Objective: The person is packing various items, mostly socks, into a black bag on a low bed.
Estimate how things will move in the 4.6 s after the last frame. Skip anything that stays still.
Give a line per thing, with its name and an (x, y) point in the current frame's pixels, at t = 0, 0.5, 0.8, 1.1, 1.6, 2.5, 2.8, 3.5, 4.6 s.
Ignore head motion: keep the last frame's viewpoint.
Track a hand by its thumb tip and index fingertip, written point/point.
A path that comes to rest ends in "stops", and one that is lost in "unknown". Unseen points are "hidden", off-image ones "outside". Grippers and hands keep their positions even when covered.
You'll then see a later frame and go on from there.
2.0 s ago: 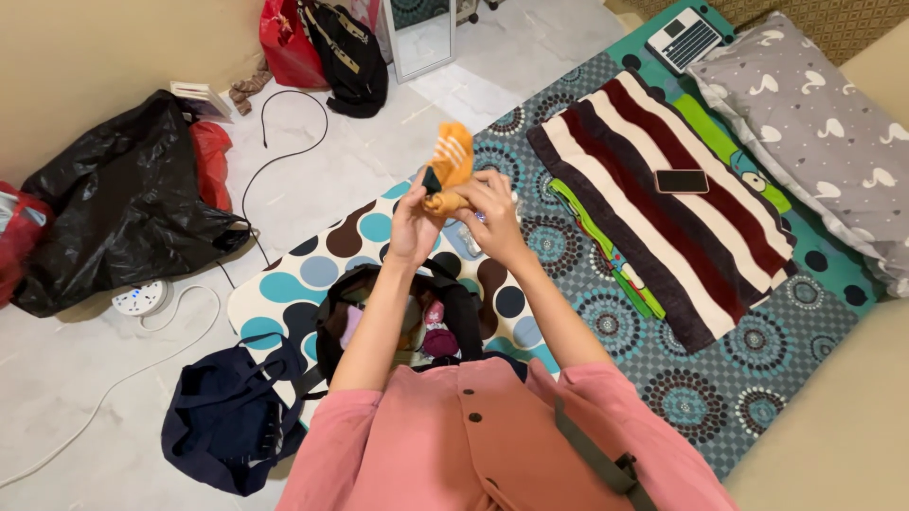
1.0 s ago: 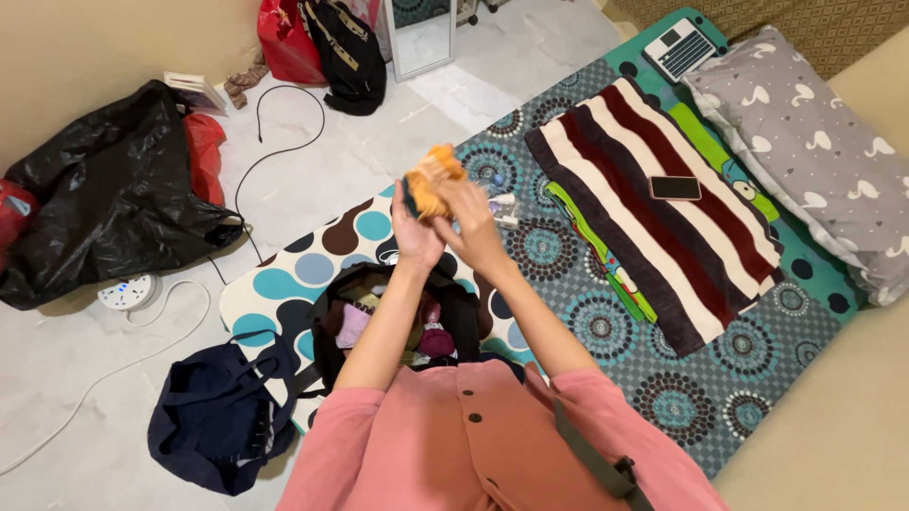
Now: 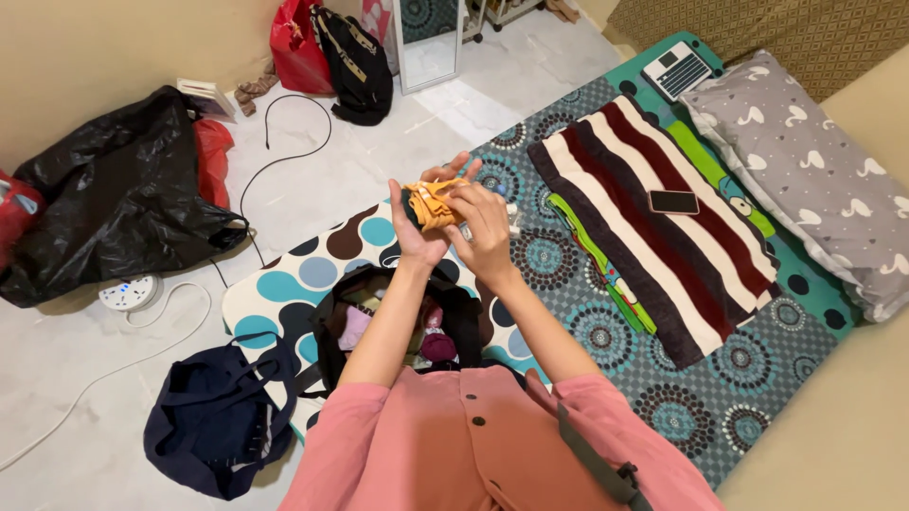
orange socks with white stripes: (433, 203) (462, 201) (457, 204) (476, 193) (487, 184) (491, 198) (483, 199) (476, 190) (378, 312)
left hand: (385, 179)/(441, 173) (424, 194)/(452, 186) (449, 209)/(457, 193) (439, 198)/(447, 196) (456, 196)/(454, 183) (452, 207)/(444, 200) (452, 206)/(448, 199) (448, 217)/(441, 209) (375, 336)/(358, 314)
right hand: (445, 221)/(451, 197) (469, 210)/(471, 186) (468, 223)/(469, 192) (482, 216)/(480, 186) (470, 199)/(479, 179) (468, 225)/(481, 192) (461, 224)/(472, 198) (460, 223)/(479, 193) (378, 321)/(382, 296)

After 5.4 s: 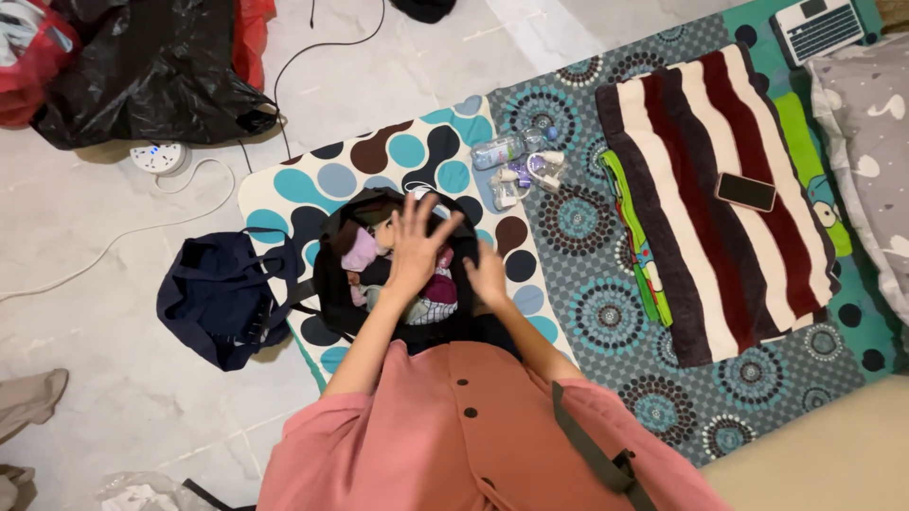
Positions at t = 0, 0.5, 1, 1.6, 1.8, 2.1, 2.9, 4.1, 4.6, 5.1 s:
black tote bag with blue logo: (398, 270) (373, 267) (345, 279) (335, 277) (339, 279) (362, 285) (350, 304) (350, 304) (345, 303) (340, 297)
pale pink plaid cloth: hidden (448, 248) (448, 248) (447, 246) (446, 242) (448, 208) (318, 276) (332, 312) (325, 280) (331, 273)
left hand: (430, 246)/(455, 217) (391, 275)/(398, 271) (353, 304)/(370, 290) (338, 317)/(358, 300) (365, 302)/(385, 289) (405, 279)/(414, 269) (311, 261)/(315, 246) (298, 300)/(283, 291) (281, 292)/(273, 287) (286, 293)/(278, 289)
right hand: (464, 257)/(477, 237) (404, 301)/(402, 285) (467, 247)/(471, 250) (468, 266)/(465, 256) (466, 252)/(468, 248) (456, 215)/(460, 211) (368, 312)/(351, 289) (346, 300)/(330, 282) (317, 258)/(321, 253) (308, 285)/(309, 271)

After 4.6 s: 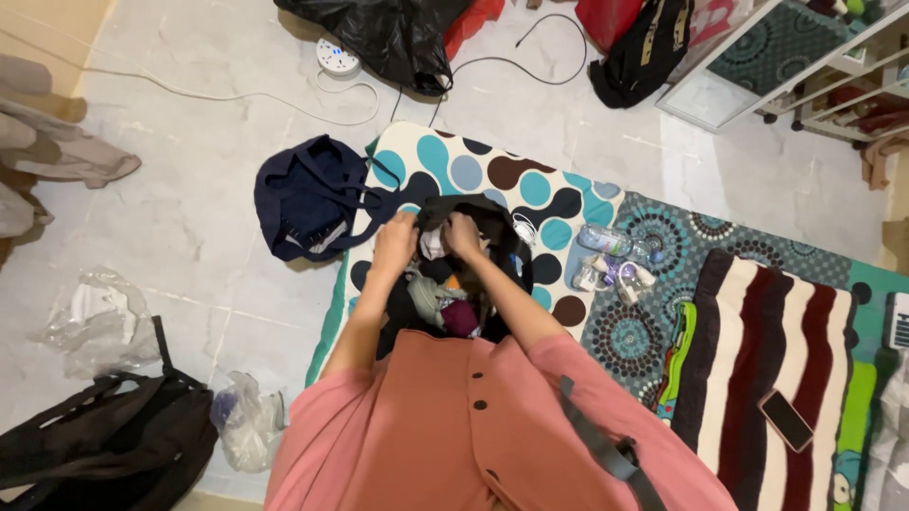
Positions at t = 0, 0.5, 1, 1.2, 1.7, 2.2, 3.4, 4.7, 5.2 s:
black tote bag with blue logo: (452, 273) (454, 265) (472, 262) (467, 261) (467, 260) (473, 265) (495, 261) (515, 263) (498, 254)
left hand: (415, 228)/(413, 220) (418, 231)/(415, 224) (422, 231)/(419, 224) (413, 247)/(390, 215) (401, 270)/(369, 251) (414, 261)/(394, 283) (448, 239)/(420, 248) (527, 235)/(542, 224) (521, 240)/(539, 230)
right hand: (441, 222)/(446, 220) (429, 237)/(437, 227) (434, 246)/(441, 236) (458, 259)/(459, 238) (535, 267)/(569, 251) (517, 306)/(541, 282) (552, 298)/(557, 304) (554, 303)/(563, 308) (549, 297)/(560, 300)

